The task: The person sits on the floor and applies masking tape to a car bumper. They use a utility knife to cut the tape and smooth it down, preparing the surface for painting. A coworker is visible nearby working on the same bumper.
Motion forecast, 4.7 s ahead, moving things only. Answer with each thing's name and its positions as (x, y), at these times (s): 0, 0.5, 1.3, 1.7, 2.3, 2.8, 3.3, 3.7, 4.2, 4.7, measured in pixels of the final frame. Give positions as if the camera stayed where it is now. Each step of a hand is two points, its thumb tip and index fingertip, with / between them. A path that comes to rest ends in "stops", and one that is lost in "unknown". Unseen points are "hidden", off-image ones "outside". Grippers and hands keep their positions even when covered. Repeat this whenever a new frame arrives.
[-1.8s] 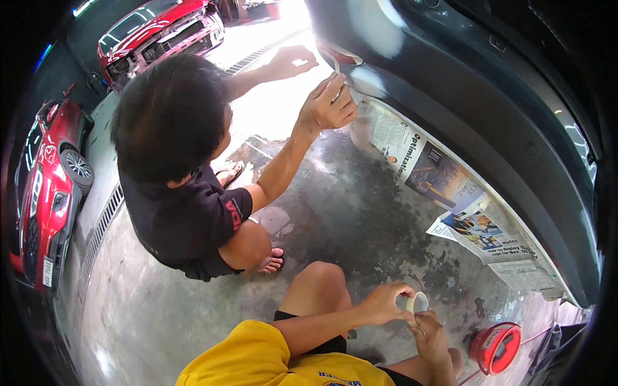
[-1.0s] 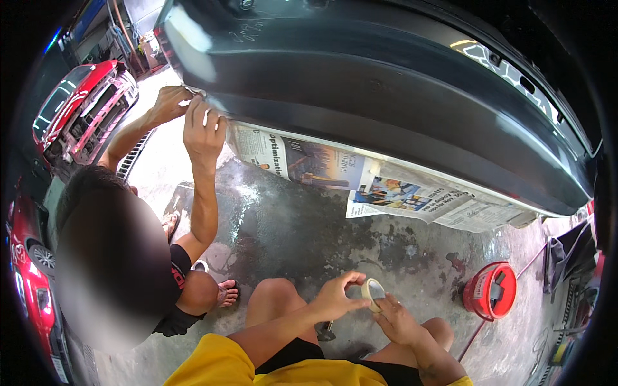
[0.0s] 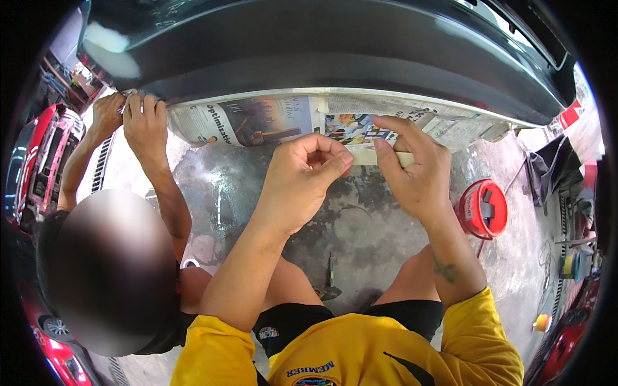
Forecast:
roll of cream masking tape: (404, 159) (518, 141) (419, 44) (417, 46) (417, 45) (463, 131) (435, 215) stops
short strip of masking tape: (363, 157) (262, 57) (293, 23) (295, 22) (295, 22) (287, 21) stops
left hand: (350, 158)/(349, 159) (244, 66)/(244, 64) (281, 24)/(276, 28) (283, 22)/(276, 25) (283, 21)/(276, 27) (233, 34)/(189, 44) (292, 21)/(180, 33) (291, 32)/(164, 35) (286, 32)/(158, 36) (285, 29)/(168, 52)
right hand: (380, 146)/(377, 121) (476, 95)/(488, 84) (311, 28)/(325, 31) (309, 24)/(323, 29) (308, 25)/(323, 30) (378, 110)/(392, 110) (392, 217)/(398, 204) (386, 215)/(393, 202) (391, 216)/(396, 205) (395, 214)/(399, 202)

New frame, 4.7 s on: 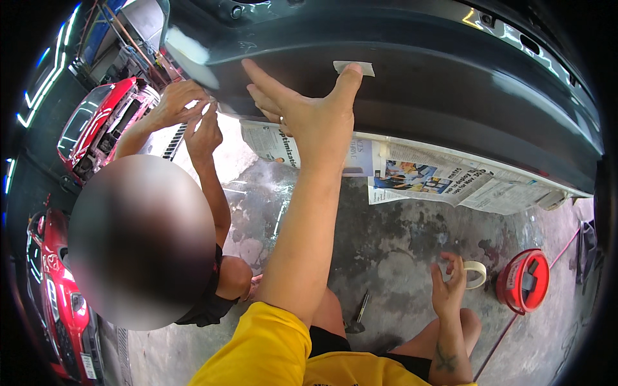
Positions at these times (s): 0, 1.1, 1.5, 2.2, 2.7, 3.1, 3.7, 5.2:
roll of cream masking tape: (471, 275) (466, 272) (466, 274) (469, 273) (467, 270) (469, 270) (482, 261) (482, 89)
left hand: (355, 72)/(248, 73) (345, 73)/(239, 1) (331, 72)/(267, 10) (351, 68)/outside (346, 68)/outside (347, 69)/outside (335, 170)/(293, 135) (395, 274)/(391, 241)
right hand: (436, 268)/(444, 257) (428, 267)/(437, 256) (428, 268)/(436, 257) (432, 268)/(440, 257) (430, 265)/(438, 254) (431, 265)/(440, 253) (442, 257)/(450, 248) (378, 66)/(385, 16)

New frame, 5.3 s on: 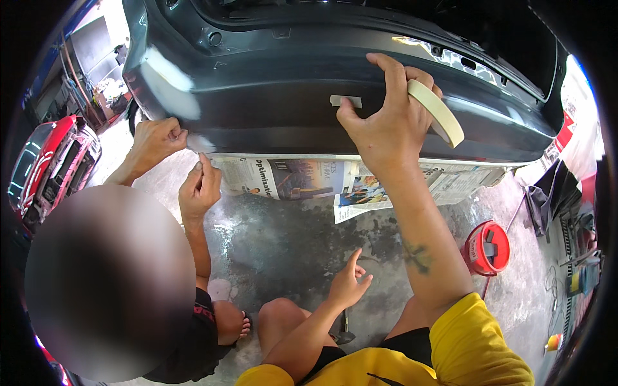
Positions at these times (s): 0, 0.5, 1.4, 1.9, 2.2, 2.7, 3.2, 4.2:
roll of cream masking tape: (436, 113) (443, 230) (424, 263) (423, 264) (421, 264) (421, 263) (426, 262) (430, 260)
left hand: (370, 278)/(358, 250) (348, 251)/(346, 246) (374, 141)/(334, 111) (369, 136)/(339, 104) (353, 139)/(338, 103) (335, 139)/(341, 103) (338, 134)/(338, 112) (334, 101)/(323, 103)
right hand: (351, 99)/(368, 60) (389, 215)/(404, 195) (387, 267)/(393, 247) (387, 267)/(394, 249) (385, 268)/(391, 250) (383, 268)/(390, 249) (388, 266)/(396, 247) (394, 262)/(401, 245)

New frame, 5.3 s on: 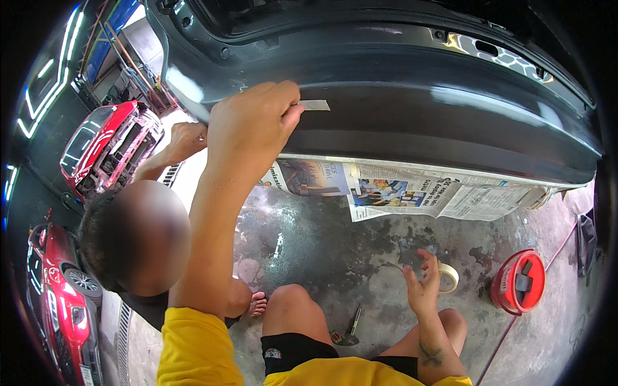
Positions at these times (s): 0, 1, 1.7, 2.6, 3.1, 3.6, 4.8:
roll of cream masking tape: (445, 278) (376, 301) (301, 275) (313, 280) (260, 204) (287, 161) (282, 147)
slim metal utility knife: (355, 321) (355, 321) (358, 327) (363, 278) (374, 242) (398, 225) (371, 108)
left hand: (300, 110)/(289, 106) (368, 286)/(355, 254) (298, 250)/(301, 248) (347, 278)/(343, 273) (322, 182)/(311, 158) (353, 147)/(328, 105) (334, 140)/(330, 103)
right hand: (407, 272)/(419, 254) (387, 281)/(379, 270) (359, 311)/(370, 313) (375, 275)/(377, 274) (370, 249)/(372, 243) (393, 235)/(392, 229) (379, 125)/(378, 104)

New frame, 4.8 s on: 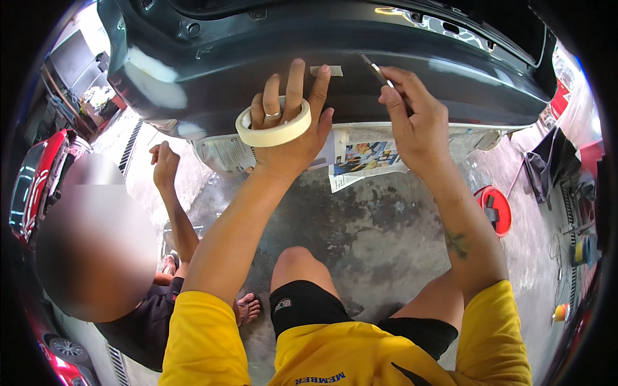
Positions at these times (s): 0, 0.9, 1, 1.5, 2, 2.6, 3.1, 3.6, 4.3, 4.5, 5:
roll of cream masking tape: (273, 122) (262, 123) (261, 124) (266, 128) (267, 126) (266, 123) (261, 124) stops
slim metal utility knife: (380, 74) (350, 96) (351, 88) (365, 71) (371, 77) (360, 92) (362, 87) (361, 87) (363, 89) (363, 91) (367, 94)
left hand: (324, 109)/(329, 72) (326, 112)/(327, 76) (327, 112)/(326, 76) (338, 112)/(326, 74) (339, 110)/(327, 74) (333, 114)/(330, 76) (330, 112)/(328, 75) stops
right hand: (386, 89)/(381, 71) (366, 91)/(353, 74) (368, 88)/(354, 72) (373, 81)/(360, 65) (373, 85)/(361, 67) (364, 91)/(350, 76) (371, 90)/(354, 74) (366, 91)/(352, 74) (367, 93)/(353, 74) (366, 95)/(353, 76) (364, 99)/(352, 79)

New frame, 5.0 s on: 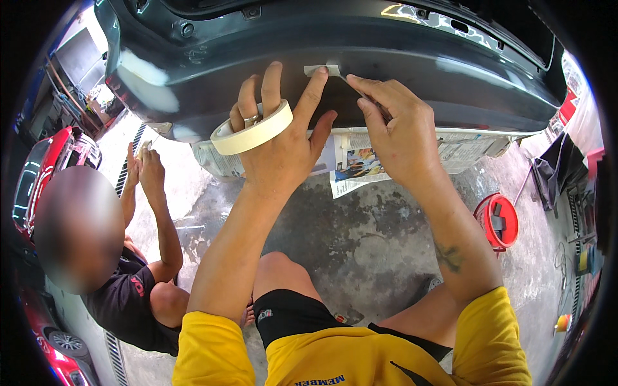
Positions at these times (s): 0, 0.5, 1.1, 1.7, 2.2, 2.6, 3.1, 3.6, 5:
roll of cream masking tape: (252, 127) (251, 129) (251, 130) (251, 128) (249, 128) (246, 128) (244, 128) (241, 125) (182, 152)
slim metal utility knife: (365, 96) (363, 95) (355, 97) (344, 101) (335, 103) (334, 103) (330, 104) (326, 104) (308, 94)
left hand: (326, 115)/(326, 75) (326, 115)/(327, 75) (326, 115)/(326, 76) (307, 114)/(325, 75) (292, 120)/(323, 76) unknown
right hand: (366, 101)/(353, 79) (367, 101)/(354, 81) (360, 109)/(351, 85) (340, 120)/(342, 94) (326, 121)/(335, 98) (321, 122)/(331, 98) (314, 122)/(328, 100) (308, 120)/(323, 101) (287, 98)/(298, 91)

